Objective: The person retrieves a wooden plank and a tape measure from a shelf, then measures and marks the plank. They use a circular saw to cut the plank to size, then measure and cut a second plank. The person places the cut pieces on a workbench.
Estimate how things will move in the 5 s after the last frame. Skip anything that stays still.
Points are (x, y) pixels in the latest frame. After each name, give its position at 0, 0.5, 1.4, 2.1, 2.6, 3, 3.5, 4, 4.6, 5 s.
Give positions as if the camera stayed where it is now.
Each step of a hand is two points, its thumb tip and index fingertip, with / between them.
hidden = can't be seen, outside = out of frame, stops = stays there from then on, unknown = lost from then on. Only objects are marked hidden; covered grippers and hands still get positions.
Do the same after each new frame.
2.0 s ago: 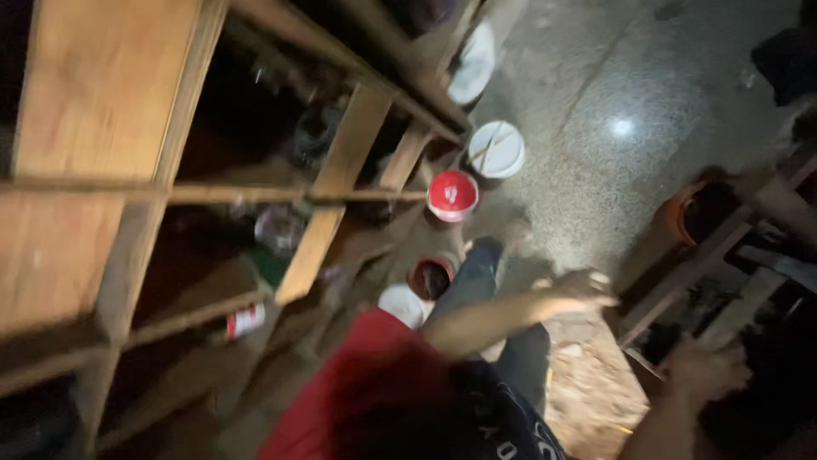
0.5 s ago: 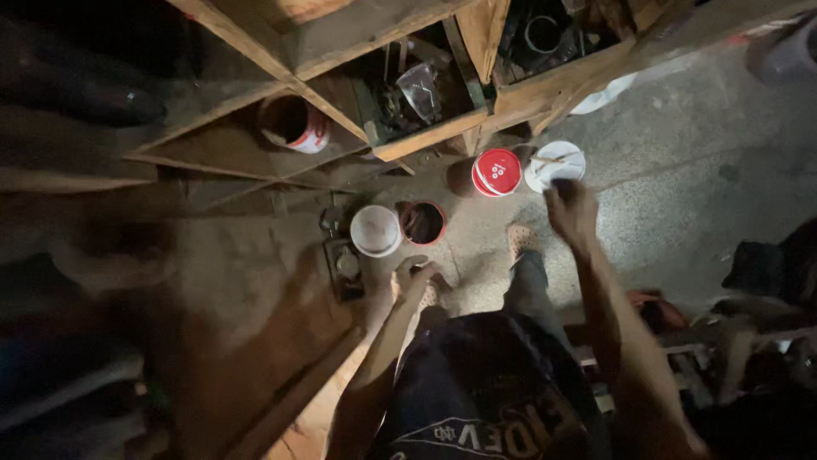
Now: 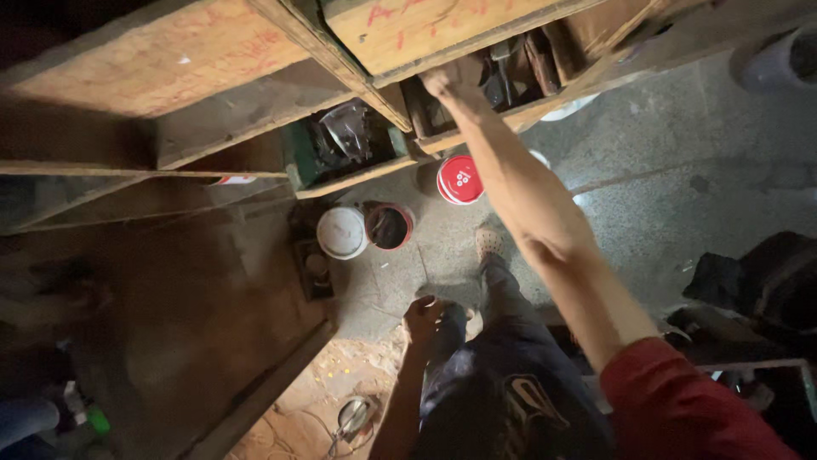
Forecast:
yellow and black tape measure: hidden (491, 113) (459, 274) (383, 331) (322, 381) (279, 375) (301, 392) (306, 428) (304, 400) (315, 451)
left hand: (440, 300)/(433, 294) (454, 263)/(452, 259) (440, 263)/(438, 270) (358, 333)/(360, 310) (315, 375)/(317, 378) (280, 404)/(282, 393) (285, 402)/(298, 395) (299, 435)/(299, 412) (295, 405)/(288, 385) outside/(298, 427)
right hand: (421, 44)/(424, 32) (478, 137)/(503, 126) (448, 302)/(434, 263) (382, 351)/(371, 322) (319, 412)/(306, 379) (288, 394)/(282, 370) (308, 414)/(290, 391) outside/(298, 427) (204, 294)/(194, 281) (309, 443)/(311, 432)

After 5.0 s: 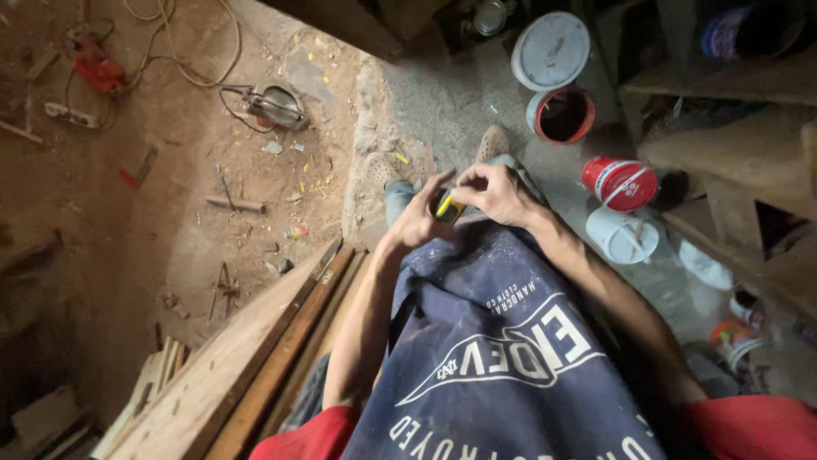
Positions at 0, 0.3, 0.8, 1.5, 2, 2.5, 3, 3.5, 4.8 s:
yellow and black tape measure: (447, 207) (396, 217) (311, 223) (247, 205) (184, 85) outside outside outside outside
left hand: (454, 235)/(455, 167) (401, 228)/(409, 211) (309, 233)/(325, 211) (215, 204)/(236, 192) (146, 136)/(165, 125) outside outside outside outside
right hand: (455, 196)/(458, 189) (435, 201)/(453, 194) (347, 198)/(356, 192) (246, 210)/(247, 185) (167, 92)/(177, 84) outside outside outside outside

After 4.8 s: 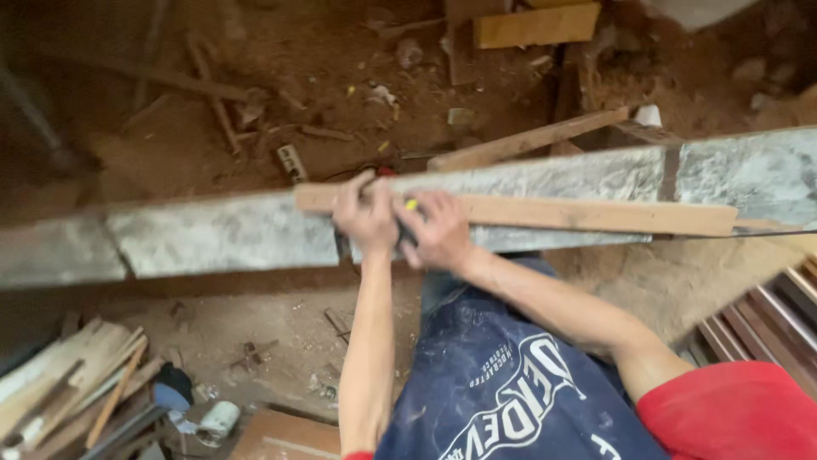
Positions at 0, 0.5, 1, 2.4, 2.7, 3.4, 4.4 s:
yellow and black tape measure: (408, 217) (395, 225) (390, 224) hidden hidden hidden (274, 234)
narrow light wooden plank: (523, 212) (518, 216) (515, 219) (435, 294) (429, 303) (486, 310) (369, 336)
left hand: (379, 188)/(368, 183) (372, 178)/(371, 188) (350, 178)/(359, 187) (387, 403)/(365, 394) (387, 415)/(365, 413) (447, 371)/(424, 352) (494, 368)/(511, 348)
right hand: (408, 242)/(397, 209) (402, 227)/(393, 186) (395, 228)/(387, 185) unknown

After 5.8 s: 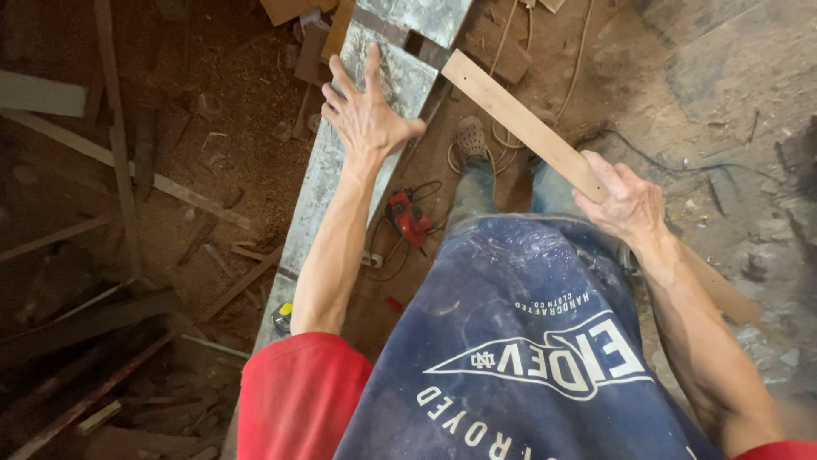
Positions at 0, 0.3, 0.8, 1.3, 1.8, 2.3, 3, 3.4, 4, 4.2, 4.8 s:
narrow light wooden plank: (600, 187) (617, 170) (591, 147) (586, 138) (591, 136) (590, 135) (615, 153) (627, 161) (593, 153) stops
left hand: (415, 129)/(369, 43) (414, 129)/(371, 43) (408, 132)/(366, 40) (412, 131)/(370, 41) (413, 132)/(372, 42) (414, 128)/(370, 39) (419, 128)/(380, 60) (418, 123)/(367, 52) (475, 79)/(472, 81) stops
right hand: (578, 195)/(586, 155) (593, 184)/(599, 142) (569, 161)/(569, 114) (566, 154)/(565, 106) (569, 156)/(566, 106) (577, 154)/(574, 109) (607, 169)/(612, 126) (614, 176)/(619, 131) (602, 175)/(607, 127) stops

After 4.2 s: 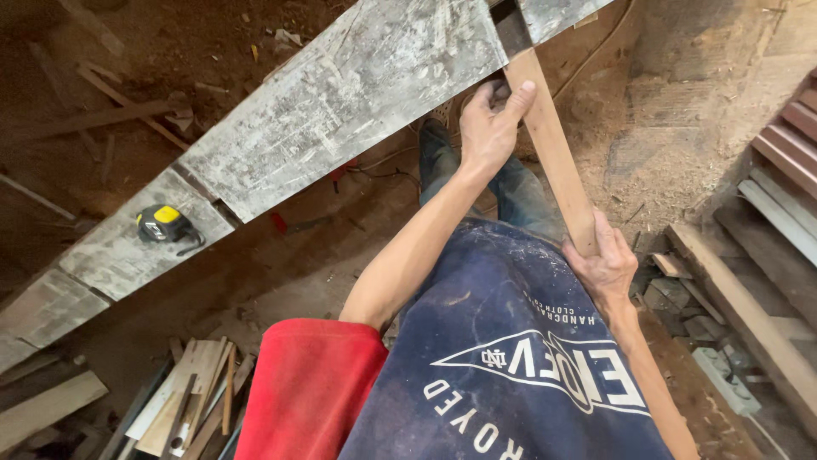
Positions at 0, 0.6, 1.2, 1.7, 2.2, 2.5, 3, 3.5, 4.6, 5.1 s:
narrow light wooden plank: (582, 226) (587, 227) (578, 229) (582, 236) (593, 240) (593, 243) (602, 246) (601, 252) (619, 227) (503, 159)
left hand: (530, 87)/(516, 81) (530, 85)/(521, 83) (534, 82)/(520, 82) (553, 98)/(535, 93) (546, 95)/(533, 87) (546, 96)/(534, 86) (543, 92)/(533, 81) (541, 92)/(532, 81) (637, 157)/(608, 99) outside
right hand: (567, 239)/(598, 206) (569, 235)/(600, 204) (572, 235)/(600, 203) (571, 234)/(599, 205) (570, 231)/(601, 208) (569, 233)/(599, 210) (569, 233)/(600, 211) (568, 235)/(598, 212) (591, 230)/(618, 209) (494, 138)/(516, 100)

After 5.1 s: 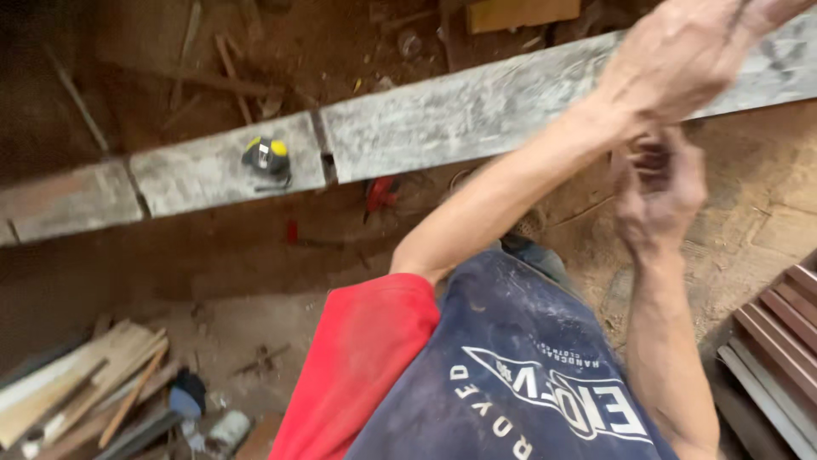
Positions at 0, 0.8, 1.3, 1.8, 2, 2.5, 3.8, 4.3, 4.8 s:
narrow light wooden plank: (657, 147) (554, 93) (659, 93) stops
left hand: (757, 16)/outside (622, 112)/(629, 62) (652, 179)/(670, 159) (648, 218)/(649, 199) (625, 234)/(610, 213) (725, 252)/(704, 231) outside (774, 362)/(748, 358) (708, 408)/(691, 402)
right hand: (626, 152)/(653, 130) (570, 279)/(567, 292) (588, 241)/(599, 243) (687, 300)/(692, 301) (722, 345)/(720, 343) (798, 370)/(784, 367) outside outside (750, 245)/(743, 235)

